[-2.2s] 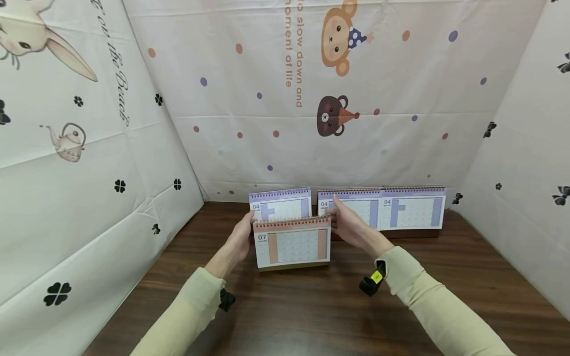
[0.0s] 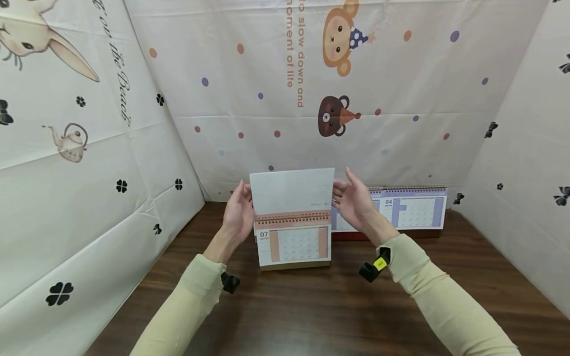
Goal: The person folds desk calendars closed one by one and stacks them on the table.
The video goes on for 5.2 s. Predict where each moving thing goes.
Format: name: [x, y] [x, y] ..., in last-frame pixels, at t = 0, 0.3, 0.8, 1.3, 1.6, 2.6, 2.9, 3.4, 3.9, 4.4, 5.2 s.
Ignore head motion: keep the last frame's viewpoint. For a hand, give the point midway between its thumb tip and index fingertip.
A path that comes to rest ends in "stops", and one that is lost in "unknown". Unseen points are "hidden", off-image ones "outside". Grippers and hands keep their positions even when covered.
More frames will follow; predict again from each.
white desk calendar with tan base: [293, 237] [295, 241] [296, 238] [296, 242] [296, 241] [297, 242] [298, 241] [300, 240] [304, 246] [309, 259] [312, 269]
left hand: [248, 186] [258, 193] [265, 199] [265, 208] [261, 218] [265, 221] [264, 217] [268, 216] [270, 219] [275, 229] [279, 242]
right hand: [337, 174] [331, 183] [331, 190] [335, 202] [335, 210] [333, 220] [336, 221] [324, 236] [332, 239] [343, 248] [344, 258]

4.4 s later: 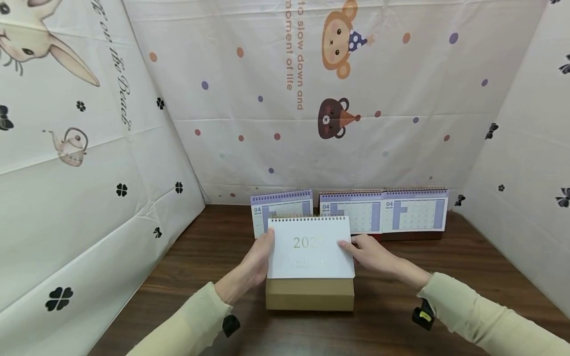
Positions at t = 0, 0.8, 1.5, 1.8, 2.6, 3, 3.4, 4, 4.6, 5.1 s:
white desk calendar with tan base: [310, 262] [313, 272] [312, 276] [312, 280] [316, 285] stops
left hand: [275, 231] [279, 245] [282, 255] [281, 264] [284, 262] [285, 262] [285, 262] [302, 256] [307, 269] unknown
right hand: [344, 251] [345, 261] [344, 264] [344, 268] [346, 268] [346, 269] [347, 270] [331, 257] unknown

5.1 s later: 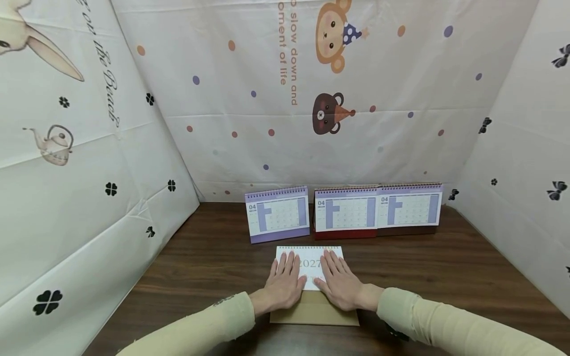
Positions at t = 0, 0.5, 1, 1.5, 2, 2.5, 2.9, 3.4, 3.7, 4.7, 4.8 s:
white desk calendar with tan base: [312, 284] [312, 282] [313, 283] [313, 282] [312, 281] [288, 274] [255, 273] [221, 274] [205, 270] [195, 275] [195, 275]
right hand: [320, 271] [321, 272] [335, 266] [347, 275] [346, 276] [323, 268] [290, 270] [251, 271] [235, 271] [281, 194] [288, 188]

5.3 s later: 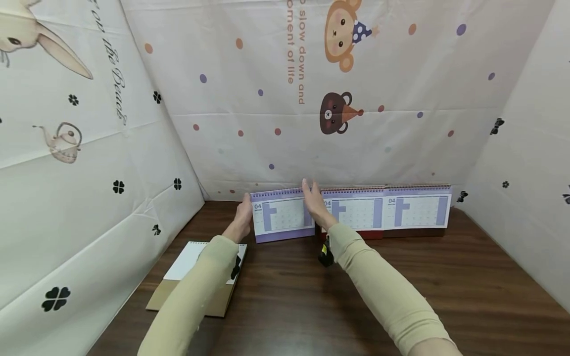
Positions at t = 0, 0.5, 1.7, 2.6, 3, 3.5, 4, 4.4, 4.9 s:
left hand: [247, 199] [252, 196] [250, 197] [254, 198] [253, 196] [253, 198] [251, 191] [253, 184] [254, 180]
right hand: [311, 179] [315, 180] [316, 185] [317, 182] [317, 181] [317, 180] [316, 176] [313, 175] [317, 168]

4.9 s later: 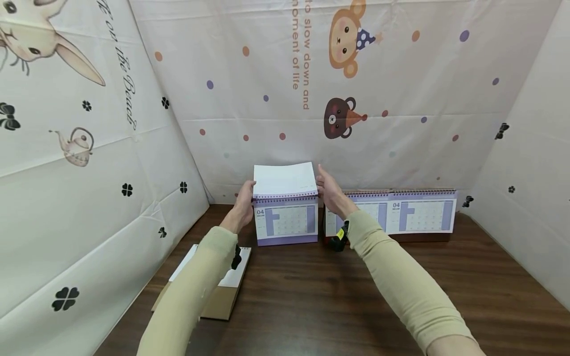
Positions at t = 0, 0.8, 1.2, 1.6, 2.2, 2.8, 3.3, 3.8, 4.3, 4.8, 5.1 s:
left hand: [259, 183] [253, 178] [254, 177] [256, 182] [266, 190] [270, 193] [257, 187] [253, 201] [254, 208] stops
right hand: [321, 172] [324, 168] [326, 171] [321, 173] [314, 177] [317, 180] [322, 190] [323, 195] [322, 199] [313, 207] [314, 207]

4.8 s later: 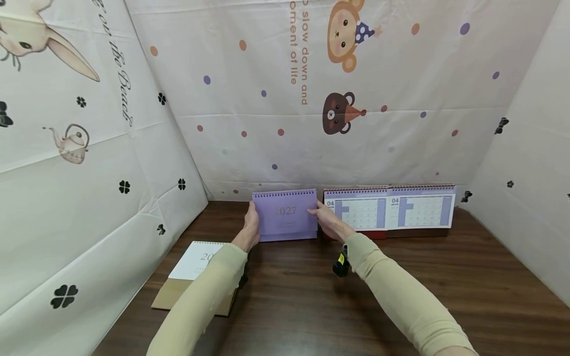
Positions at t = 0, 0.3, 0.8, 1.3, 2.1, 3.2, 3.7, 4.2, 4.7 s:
purple desk calendar: [286, 215] [285, 214] [284, 211] [287, 212] [290, 235] [298, 273] [300, 278] stops
left hand: [252, 205] [250, 202] [251, 199] [252, 198] [254, 211] [266, 249] [267, 251] [270, 246] [293, 255]
right hand: [312, 204] [313, 204] [314, 198] [318, 196] [322, 219] [330, 257] [334, 262] [331, 253] [312, 252]

